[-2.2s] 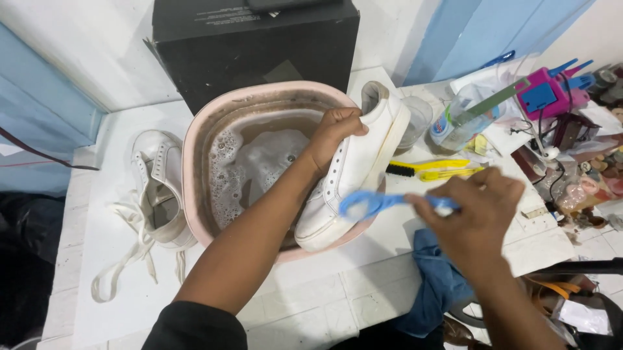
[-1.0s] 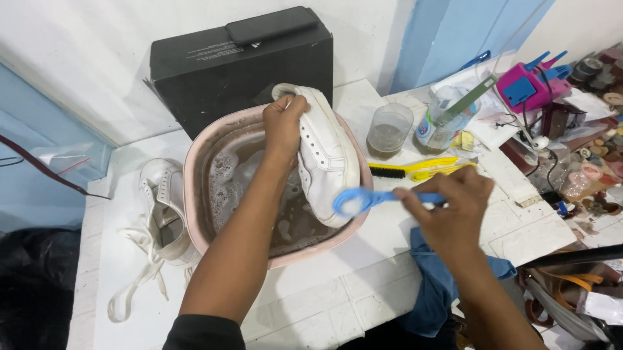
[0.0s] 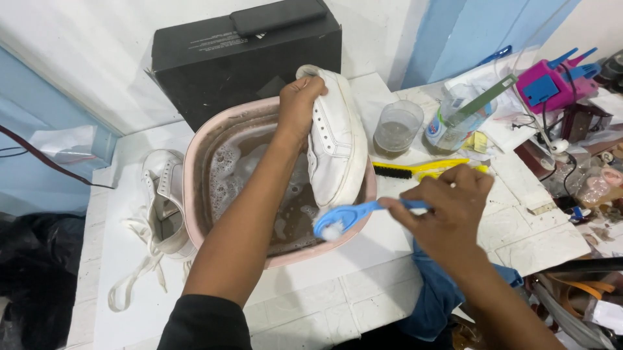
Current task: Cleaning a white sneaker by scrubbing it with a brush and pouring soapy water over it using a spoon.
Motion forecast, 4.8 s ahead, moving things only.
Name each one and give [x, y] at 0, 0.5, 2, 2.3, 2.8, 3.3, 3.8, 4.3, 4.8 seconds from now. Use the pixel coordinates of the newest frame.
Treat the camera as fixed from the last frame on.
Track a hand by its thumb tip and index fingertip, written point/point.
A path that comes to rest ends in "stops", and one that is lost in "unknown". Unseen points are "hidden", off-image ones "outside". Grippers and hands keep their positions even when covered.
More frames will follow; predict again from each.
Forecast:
white sneaker without laces: [337, 139] [336, 141] [293, 112] [296, 111] [298, 126] [321, 147] [316, 143] [287, 124] [258, 107]
blue spoon-shaped brush: [370, 209] [369, 200] [410, 154] [404, 155] [404, 165] [383, 202] [382, 203] [405, 166] [359, 184]
left hand: [324, 90]/[320, 94] [329, 92]/[305, 104] [248, 53]/[242, 97] [263, 57]/[246, 95] [286, 76]/[260, 99] [326, 102]/[292, 110] [313, 98]/[282, 108] [278, 80]/[248, 98] [251, 65]/[232, 90]
right hand: [381, 195]/[407, 200] [380, 188]/[409, 190] [426, 151]/[438, 164] [416, 158]/[423, 165] [419, 164]/[427, 163] [399, 195]/[419, 192] [395, 197]/[414, 195] [418, 166]/[429, 168] [373, 185]/[385, 183]

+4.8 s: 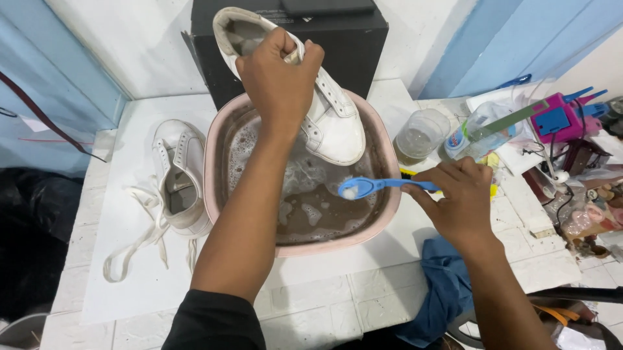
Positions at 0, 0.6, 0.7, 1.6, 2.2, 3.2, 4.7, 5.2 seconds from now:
white sneaker without laces: [307, 89] [316, 93] [316, 92] [307, 112] [272, 106] [238, 92] [247, 84] [266, 92]
blue spoon-shaped brush: [387, 184] [364, 198] [363, 187] [414, 182] [400, 189] [335, 22] [348, 177] [344, 101]
left hand: [308, 45]/[285, 67] [316, 48]/[293, 71] [315, 47]/[292, 71] [257, 34]/[267, 68] [220, 78]/[236, 76] [205, 88]/[218, 76] [196, 88]/[215, 80] [198, 86]/[215, 89]
right hand: [402, 186]/[415, 186] [378, 192]/[386, 190] [380, 184]/[396, 183] [438, 192]/[445, 187] [423, 204]/[429, 190] [367, 29]/[382, 16] [369, 171]/[368, 161] unknown

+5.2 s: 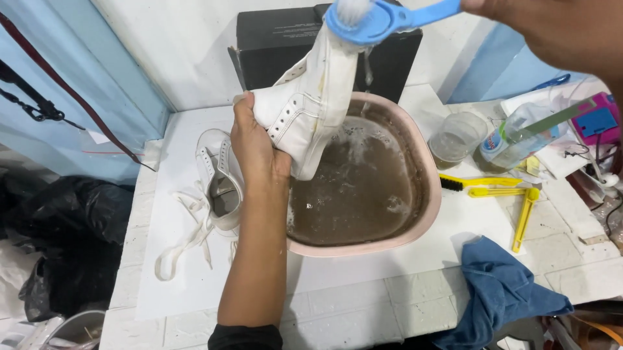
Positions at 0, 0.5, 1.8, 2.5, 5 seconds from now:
white sneaker without laces: [310, 97] [309, 95] [228, 97] [227, 93] [236, 95]
blue spoon-shaped brush: [384, 103] [381, 7] [374, 166] [374, 166] [369, 40]
left hand: [249, 93]/[262, 96] [248, 92]/[257, 96] [161, 93]/[176, 82] [144, 91]/[163, 83] [185, 79]/[164, 110]

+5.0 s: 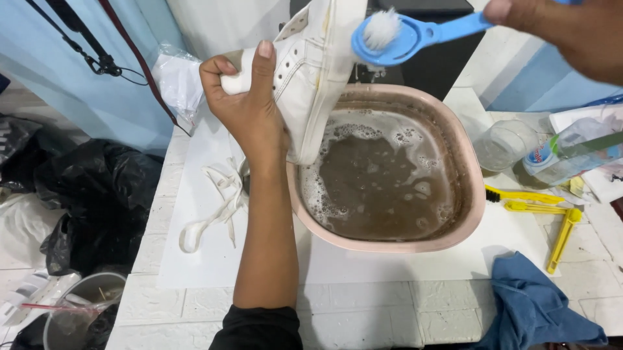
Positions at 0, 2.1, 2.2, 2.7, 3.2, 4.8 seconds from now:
white sneaker without laces: [310, 70] [294, 87] [290, 86] [286, 85] [291, 80] [283, 74]
blue spoon-shaped brush: [443, 31] [389, 43] [386, 31] [401, 176] hidden hidden
left hand: [264, 47]/[234, 78] [246, 51]/[225, 82] [244, 51]/[223, 82] [235, 51]/[217, 82] [237, 51]/[218, 83] [237, 62]/[228, 80]
right hand: [500, 17]/[521, 15] [454, 27]/[535, 100] [445, 33]/[506, 80] [418, 164]/[426, 159] unknown

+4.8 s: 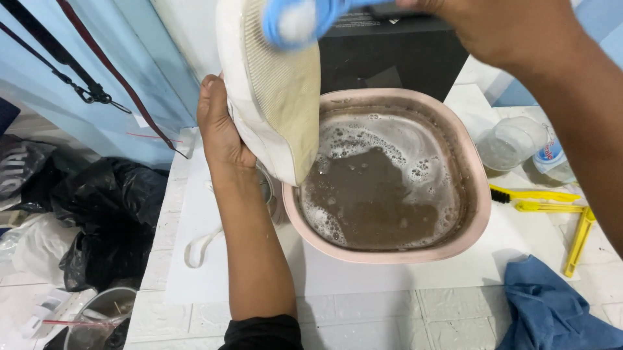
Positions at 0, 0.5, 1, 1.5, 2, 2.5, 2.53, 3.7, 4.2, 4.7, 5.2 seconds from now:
white sneaker without laces: [271, 83] [269, 84] [273, 77] [226, 153] [324, 136] [321, 127] [321, 128] [260, 142] [245, 147] stops
blue spoon-shaped brush: hidden [401, 106] [393, 161] [422, 169] [481, 123] [454, 114] [452, 116] [392, 118] [378, 145] [411, 183] [359, 105]
left hand: [224, 74]/[217, 92] [219, 72]/[210, 89] [211, 67]/[202, 60] [215, 93]/[204, 95] [277, 88]/[255, 89] [276, 82]/[255, 87] [276, 82]/[254, 87] [250, 94]/[238, 89] [256, 96]/[251, 94] [241, 86]/[239, 86] [243, 89]/[246, 89]

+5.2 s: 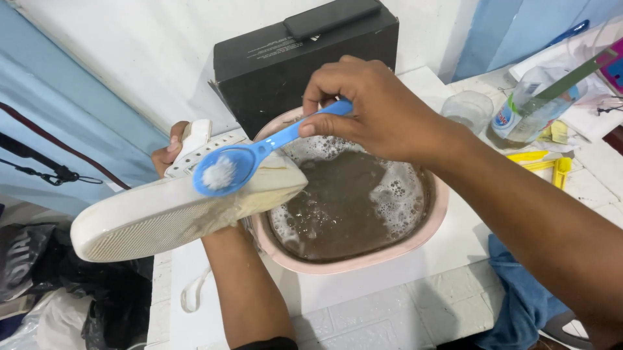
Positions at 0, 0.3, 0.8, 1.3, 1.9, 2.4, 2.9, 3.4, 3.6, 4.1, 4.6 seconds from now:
white sneaker without laces: [193, 199] [195, 195] [192, 197] [189, 203] [191, 177] [194, 142] [194, 138] [229, 135] [243, 134] [218, 130] [209, 145]
blue spoon-shaped brush: [271, 144] [311, 139] [383, 177] [332, 160] [366, 169] [366, 186] [366, 184] [374, 172] [377, 169] [391, 162] [578, 94]
left hand: [176, 150]/[178, 150] [179, 145]/[177, 148] [191, 140]/[193, 139] [264, 144]/[266, 140] [234, 172]/[237, 165] [188, 153]/[194, 140] [170, 138]/[180, 122] [176, 145]/[175, 160] [182, 139]/[185, 152] [168, 146]/[173, 152] [156, 154]/[165, 129]
right hand: [299, 133]/[311, 121] [333, 126]/[342, 127] [395, 172]/[400, 165] [350, 154]/[354, 147] [384, 159]/[395, 159] [382, 177]/[387, 178] [379, 186]/[391, 181] [387, 177]/[401, 175] [391, 174]/[403, 177] [409, 164]/[423, 164] [607, 90]/outside

